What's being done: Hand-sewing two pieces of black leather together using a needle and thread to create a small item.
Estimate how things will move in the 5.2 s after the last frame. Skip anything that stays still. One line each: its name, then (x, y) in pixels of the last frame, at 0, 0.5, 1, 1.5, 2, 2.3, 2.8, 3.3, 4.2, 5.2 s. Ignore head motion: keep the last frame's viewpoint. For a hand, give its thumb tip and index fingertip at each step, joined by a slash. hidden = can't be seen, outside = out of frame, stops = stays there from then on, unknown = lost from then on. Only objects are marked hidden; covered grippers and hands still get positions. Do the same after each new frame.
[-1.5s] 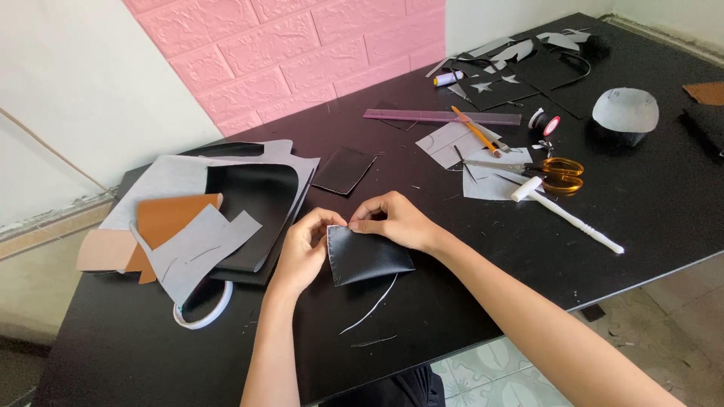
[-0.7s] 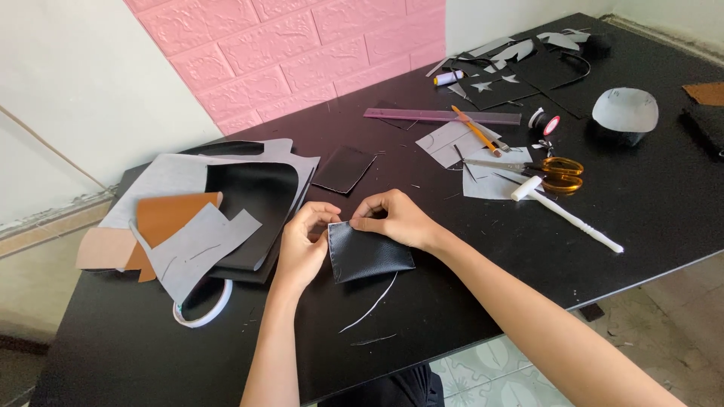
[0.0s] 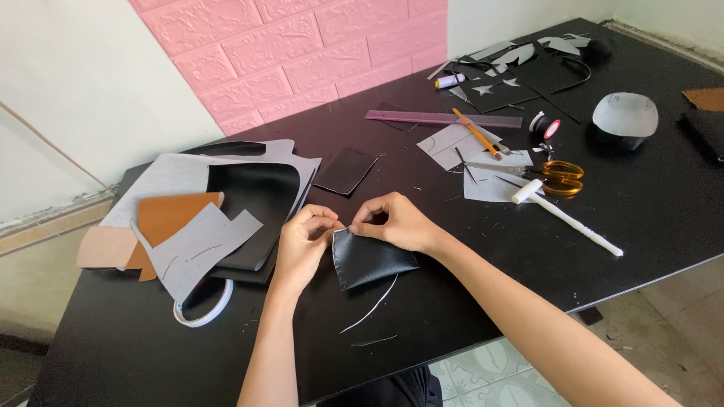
black stitched leather pouch: (372, 256) (372, 248) (373, 249) (373, 248) (372, 249) (373, 248) (373, 247) (383, 216) (385, 203) (389, 197)
left hand: (339, 230)/(339, 220) (342, 225)/(342, 220) (341, 227)/(343, 220) (341, 228)/(342, 220) (338, 231)/(344, 221) (337, 232)/(346, 222) (332, 233)/(344, 220) (264, 197)/(263, 188) (270, 196)/(271, 192) (366, 210)/(368, 210)
right hand: (351, 228)/(349, 228) (347, 227)/(344, 223) (348, 227)/(350, 225) (350, 223)/(351, 224) (352, 225)/(351, 222) (351, 224)/(351, 222) (356, 224)/(351, 218) (377, 200)/(368, 192) (397, 218)/(387, 217) (393, 217)/(407, 164)

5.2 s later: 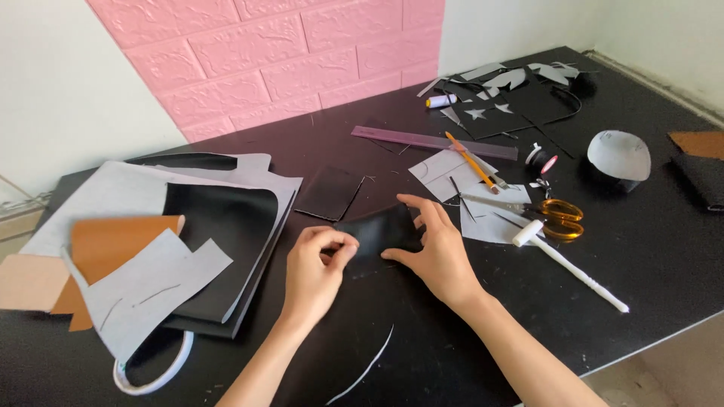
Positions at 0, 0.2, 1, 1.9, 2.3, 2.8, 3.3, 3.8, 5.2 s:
black stitched leather pouch: (380, 232) (381, 238) (356, 205) (359, 202) (357, 201) (342, 194) (344, 192) (350, 193) (349, 188)
sewing needle with black thread: hidden hidden (335, 241) (337, 240) (338, 238) (323, 227) (324, 229) (328, 229) (288, 216)
left hand: (354, 246)/(356, 246) (355, 255)/(361, 256) (334, 237)/(339, 245) (336, 240)/(326, 237) (335, 240)/(339, 237) (321, 229)/(330, 226) (320, 232)/(325, 224) (321, 234)/(333, 228) (288, 220)/(296, 213)
right hand: (384, 254)/(401, 196) (393, 240)/(419, 186) (350, 226)/(359, 237) (351, 218)/(366, 240) (350, 217)/(366, 237) (339, 214)/(350, 227) (341, 212)/(353, 224) (346, 210)/(360, 227) (349, 207)/(361, 221)

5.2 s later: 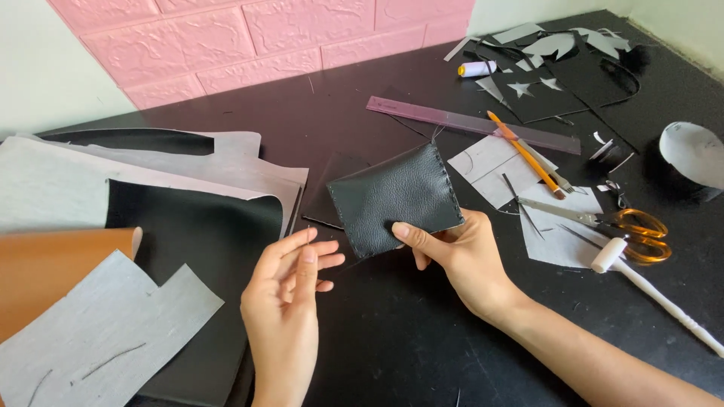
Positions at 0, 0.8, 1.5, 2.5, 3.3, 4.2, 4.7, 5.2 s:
black stitched leather pouch: (396, 200) (396, 200) (393, 200) (390, 202) (394, 225) (418, 242) (449, 175) (533, 119)
sewing needle with black thread: (309, 239) (369, 263) (371, 266) (372, 269) (361, 269) (331, 248) (295, 233) (291, 242)
left hand: (311, 248)/(317, 232) (363, 270)/(362, 239) (367, 276)/(371, 262) (367, 275)/(379, 282) (356, 276)/(373, 290) (326, 256)/(341, 250) (293, 244)/(296, 226) (298, 246)/(305, 234)
right hand: (396, 229)/(412, 248) (396, 227)/(419, 250) (395, 229)/(420, 255) (394, 231)/(423, 255) (385, 264)/(404, 266) (389, 252)/(402, 259) (425, 206)/(434, 237) (509, 147)/(521, 203)

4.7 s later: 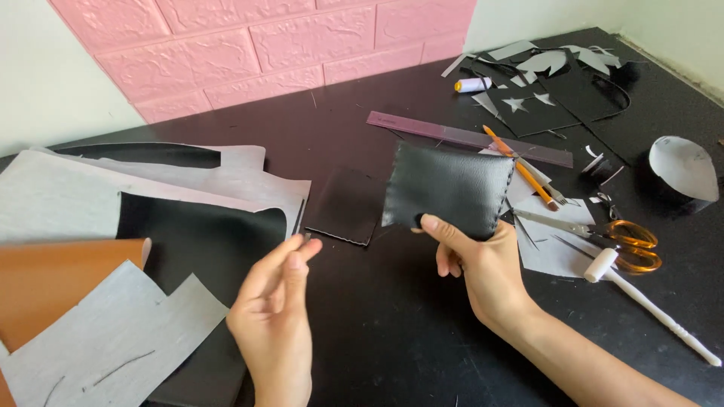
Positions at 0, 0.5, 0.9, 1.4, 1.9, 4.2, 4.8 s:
black stitched leather pouch: (447, 190) (526, 137) (481, 154) (419, 195) (398, 230) (396, 257) (400, 256)
sewing needle with black thread: (300, 245) (296, 253) (314, 259) (362, 275) hidden hidden hidden
left hand: (298, 256)/(301, 238) (303, 257)/(309, 245) (323, 263)/(331, 254) (361, 275)/(373, 276) (325, 287)/(335, 287) (369, 289)/(346, 234) (375, 290)/(383, 269)
right hand: (424, 219)/(434, 248) (504, 163)/(516, 217) (467, 185)/(470, 209) (415, 227)/(451, 279) (401, 254)/(406, 226) unknown

